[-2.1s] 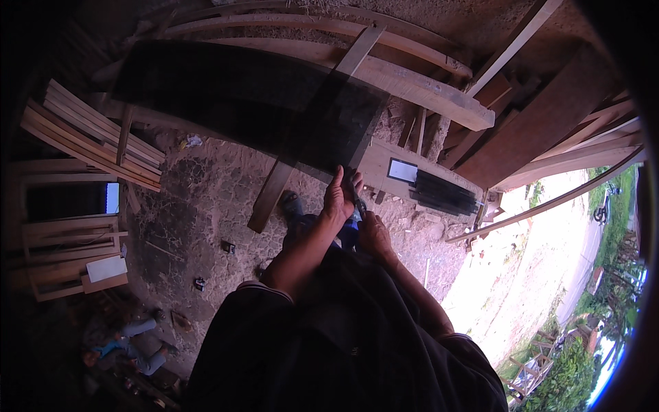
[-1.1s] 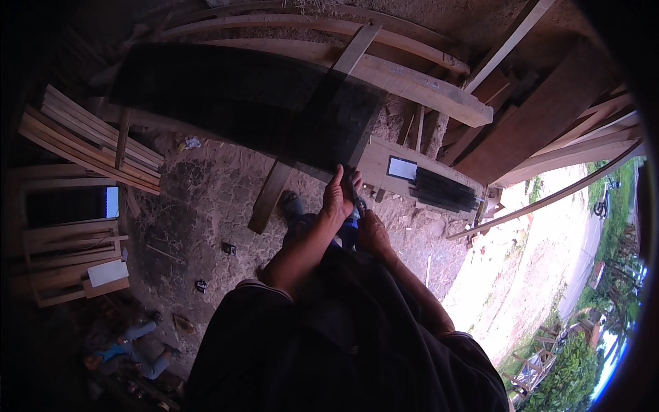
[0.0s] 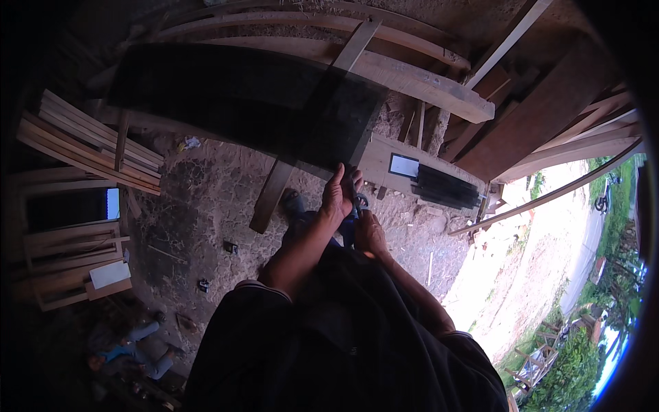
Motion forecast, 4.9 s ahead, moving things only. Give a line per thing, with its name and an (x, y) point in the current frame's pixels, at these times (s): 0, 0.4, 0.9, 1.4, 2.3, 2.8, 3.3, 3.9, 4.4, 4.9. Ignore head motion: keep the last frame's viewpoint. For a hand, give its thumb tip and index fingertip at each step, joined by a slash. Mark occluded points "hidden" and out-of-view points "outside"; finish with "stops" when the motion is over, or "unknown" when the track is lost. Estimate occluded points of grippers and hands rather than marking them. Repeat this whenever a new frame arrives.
metal pliers: (356, 200) (354, 198) (362, 192) (364, 191) (365, 190) (365, 189) (366, 190) (357, 197) (348, 203) (346, 201)
right hand: (359, 219)/(363, 215) (357, 217)/(359, 215) (371, 213)/(372, 209) (374, 210)/(375, 205) (377, 209)/(378, 204) (375, 208)/(376, 201) (377, 210)/(379, 207) (360, 216)/(363, 212) (351, 222)/(354, 217) (349, 222)/(353, 216)

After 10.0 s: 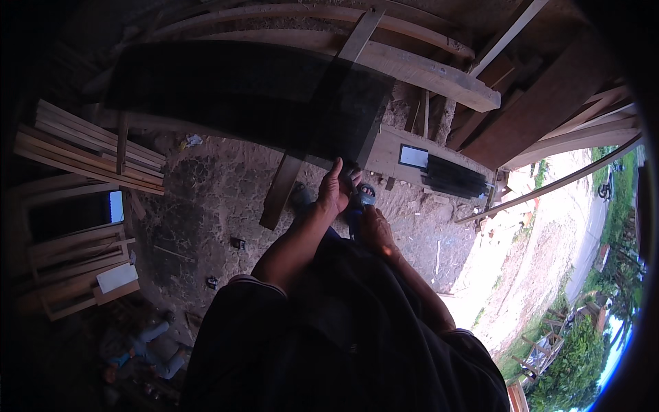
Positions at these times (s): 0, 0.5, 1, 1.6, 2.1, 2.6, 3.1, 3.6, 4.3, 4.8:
metal pliers: (357, 197) (359, 195) (359, 196) (358, 196) (353, 200) (358, 198) (359, 198) (358, 197) (388, 210) (396, 188)
left hand: (338, 158)/(350, 163) (338, 158)/(350, 162) (338, 158)/(350, 164) (338, 158)/(350, 163) (338, 158)/(349, 164) (337, 158)/(349, 165) (338, 159)/(349, 165) (337, 158)/(349, 165) (334, 188)/(346, 201) outside
right hand: (365, 218)/(366, 209) (368, 213)/(371, 209) (367, 214)/(370, 209) (365, 214)/(369, 212) (356, 218)/(361, 215) (362, 217)/(366, 211) (366, 216)/(369, 213) (366, 218)/(366, 209) (391, 229)/(392, 223) (395, 214)/(397, 209)

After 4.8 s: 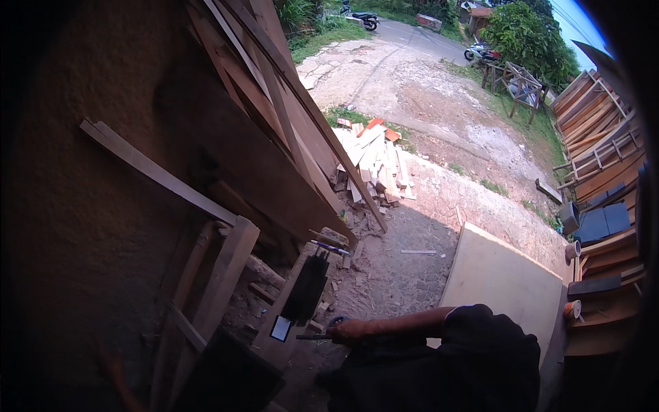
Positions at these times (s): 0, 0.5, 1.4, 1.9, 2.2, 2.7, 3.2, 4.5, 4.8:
metal pliers: (314, 337) (322, 324) (300, 331) (286, 314) (279, 319) (258, 312) (236, 307) (222, 313) (220, 312)
long dark tinted glass pane: (224, 384) (224, 384) (224, 384) (224, 384) (224, 384) (224, 384) (224, 384) (229, 403) (225, 404)
left hand: (117, 348)/(95, 336) (151, 334)/(131, 324) (191, 377)/(172, 371) (248, 383)/(235, 387) (268, 380)/(251, 386) (270, 371)/(251, 378) (288, 394)/(294, 392) (285, 385)/(291, 382) (282, 385)/(290, 382)
right hand: (336, 342)/(334, 337) (338, 334)/(338, 330) (320, 339)/(318, 335) (308, 318)/(304, 316) (299, 322)/(296, 320) (280, 318)/(279, 317) (247, 313)/(250, 311) (232, 319)/(234, 316) (235, 321)/(233, 316)

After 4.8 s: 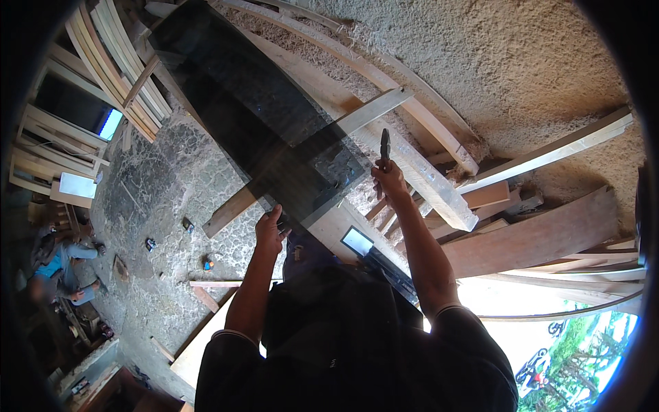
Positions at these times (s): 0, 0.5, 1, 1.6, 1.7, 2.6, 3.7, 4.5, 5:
metal pliers: (385, 152) (380, 159) (374, 165) (381, 167) (387, 166) (387, 193) (386, 188) stops
left hand: (278, 205)/(279, 211) (271, 211)/(275, 214) (264, 216)/(269, 215) (325, 209)/(332, 210) (343, 194)/(356, 201) (350, 185)/(360, 185) (349, 178)/(356, 177) stops
right hand: (372, 169)/(376, 165) (367, 177)/(371, 171) (360, 184)/(364, 178) (371, 182)/(372, 182) (383, 184)/(382, 181) (399, 204)/(394, 194) (400, 195)/(387, 183) stops

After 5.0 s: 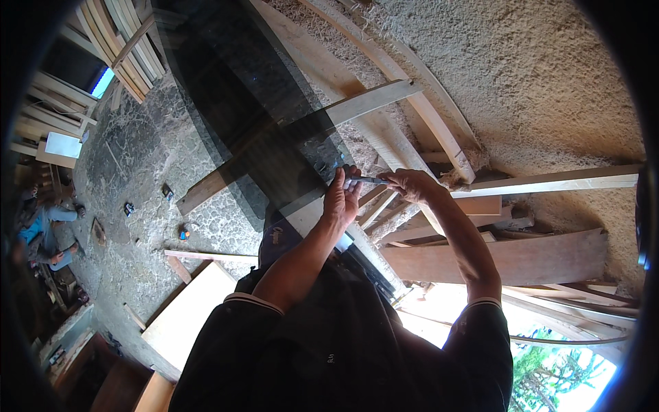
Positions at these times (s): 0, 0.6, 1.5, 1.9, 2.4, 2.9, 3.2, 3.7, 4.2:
right hand: (390, 189)/(377, 177) (397, 184)/(384, 172) (391, 188)/(378, 178) (393, 185)/(392, 179) (390, 193)/(382, 183) (391, 194)/(387, 187) (394, 194)/(393, 188) (390, 180)/(386, 175) (391, 177)/(382, 171)

